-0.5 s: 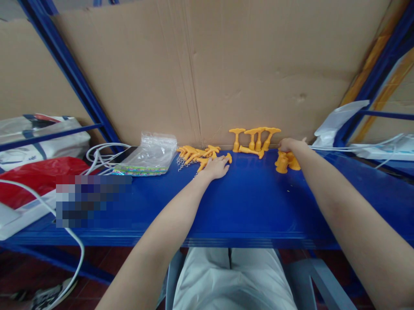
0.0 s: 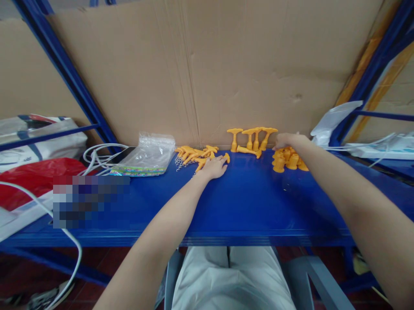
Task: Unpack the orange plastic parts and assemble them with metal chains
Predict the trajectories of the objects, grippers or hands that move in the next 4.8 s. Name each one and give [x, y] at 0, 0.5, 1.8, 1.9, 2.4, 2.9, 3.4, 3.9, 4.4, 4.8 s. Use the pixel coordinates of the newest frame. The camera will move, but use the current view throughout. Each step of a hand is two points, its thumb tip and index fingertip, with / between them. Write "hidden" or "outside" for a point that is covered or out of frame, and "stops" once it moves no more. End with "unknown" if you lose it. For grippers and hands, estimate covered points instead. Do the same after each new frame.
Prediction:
orange T-handle corkscrew: [226, 158] [226, 158] [226, 161] [226, 161] [227, 154] [231, 157] [233, 163] [230, 155] [228, 154] [235, 158]
orange plastic corkscrew sheath: hidden [279, 145] [256, 163] [254, 163] [250, 164] [251, 163] [250, 160] [253, 156] [254, 159] [247, 160]
left hand: [226, 165]/[227, 159] [226, 165]/[227, 158] [227, 165]/[227, 159] [227, 165]/[228, 158] [223, 158]/[228, 153] [227, 150]/[231, 147] [224, 162]/[229, 158] [223, 157]/[226, 154] [220, 156]/[222, 153] [228, 159]/[229, 155]

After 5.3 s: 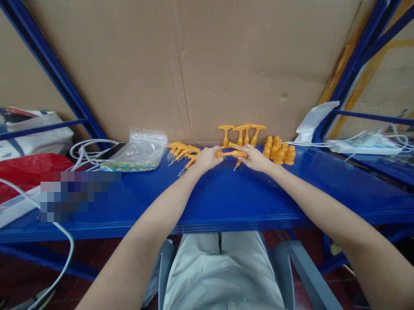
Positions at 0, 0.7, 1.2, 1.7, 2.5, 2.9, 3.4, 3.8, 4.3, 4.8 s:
orange T-handle corkscrew: [225, 154] [224, 154] [224, 154] [224, 154] [224, 154] [225, 154] [228, 151] [243, 131] [257, 130] [254, 124]
orange plastic corkscrew sheath: [238, 154] [237, 154] [236, 153] [236, 153] [236, 153] [236, 154] [236, 152] [247, 144] [256, 146] [253, 140]
orange T-handle corkscrew: hidden hidden hidden hidden hidden hidden hidden [218, 149] [222, 151] [230, 157]
left hand: [220, 158]/[219, 152] [218, 156]/[217, 151] [219, 156]/[217, 151] [223, 157]/[217, 151] [223, 156]/[217, 150] [223, 156]/[218, 150] [226, 155]/[226, 143] [223, 160]/[226, 155] [223, 161]/[228, 160] [229, 161]/[235, 161]
right hand: [237, 157]/[232, 148] [237, 151]/[239, 151] [236, 155]/[241, 154] [237, 154]/[238, 152] [236, 149]/[241, 156] [235, 152]/[237, 148] [236, 160]/[227, 157] [245, 148]/[238, 145] [254, 142]/[249, 139] [252, 135]/[246, 133]

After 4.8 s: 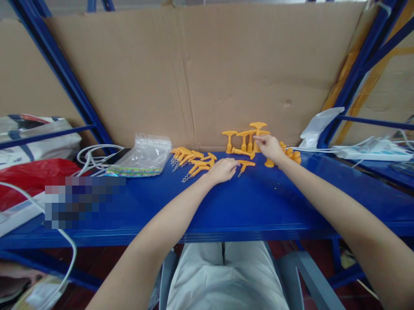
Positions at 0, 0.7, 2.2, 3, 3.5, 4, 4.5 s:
orange T-handle corkscrew: [258, 129] [222, 136] stops
orange plastic corkscrew sheath: [257, 146] [224, 149] stops
orange plastic corkscrew sheath: [270, 163] [270, 163] hidden hidden [259, 161] [248, 161] [247, 160]
left hand: [233, 166]/[239, 166] [229, 167]/[232, 167] [229, 166]/[233, 165] [224, 166]/[229, 163] [225, 170]/[226, 167] [220, 160]/[221, 155] [220, 159]/[221, 155]
right hand: [256, 140]/[250, 138] [224, 147]/[219, 143] [233, 144]/[226, 139] unknown

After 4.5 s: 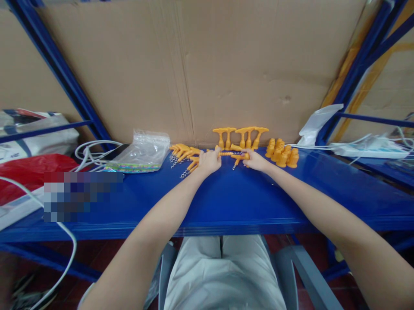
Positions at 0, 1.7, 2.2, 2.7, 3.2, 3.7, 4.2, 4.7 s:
right hand: [243, 163]/[237, 152] [245, 163]/[240, 158] [244, 164]/[238, 155] [247, 165]/[244, 155] [242, 154]/[242, 152] [242, 158]/[246, 153] [239, 153]/[246, 157] [239, 155]/[245, 155]

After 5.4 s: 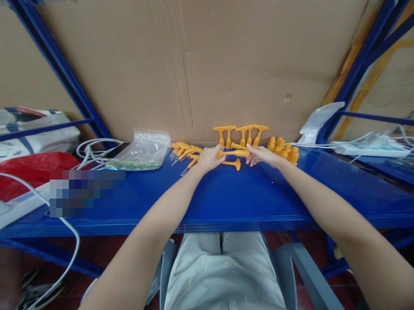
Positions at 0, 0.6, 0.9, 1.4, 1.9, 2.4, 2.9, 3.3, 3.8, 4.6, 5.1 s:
right hand: [243, 143]/[246, 156] [240, 152]/[243, 156] [241, 147]/[244, 157] [239, 152]/[241, 154] [240, 150]/[245, 156] [240, 156]/[240, 148] [242, 145]/[244, 157] [242, 143]/[245, 159] [239, 154]/[239, 147] [238, 152]/[238, 145] [233, 161]/[228, 160]

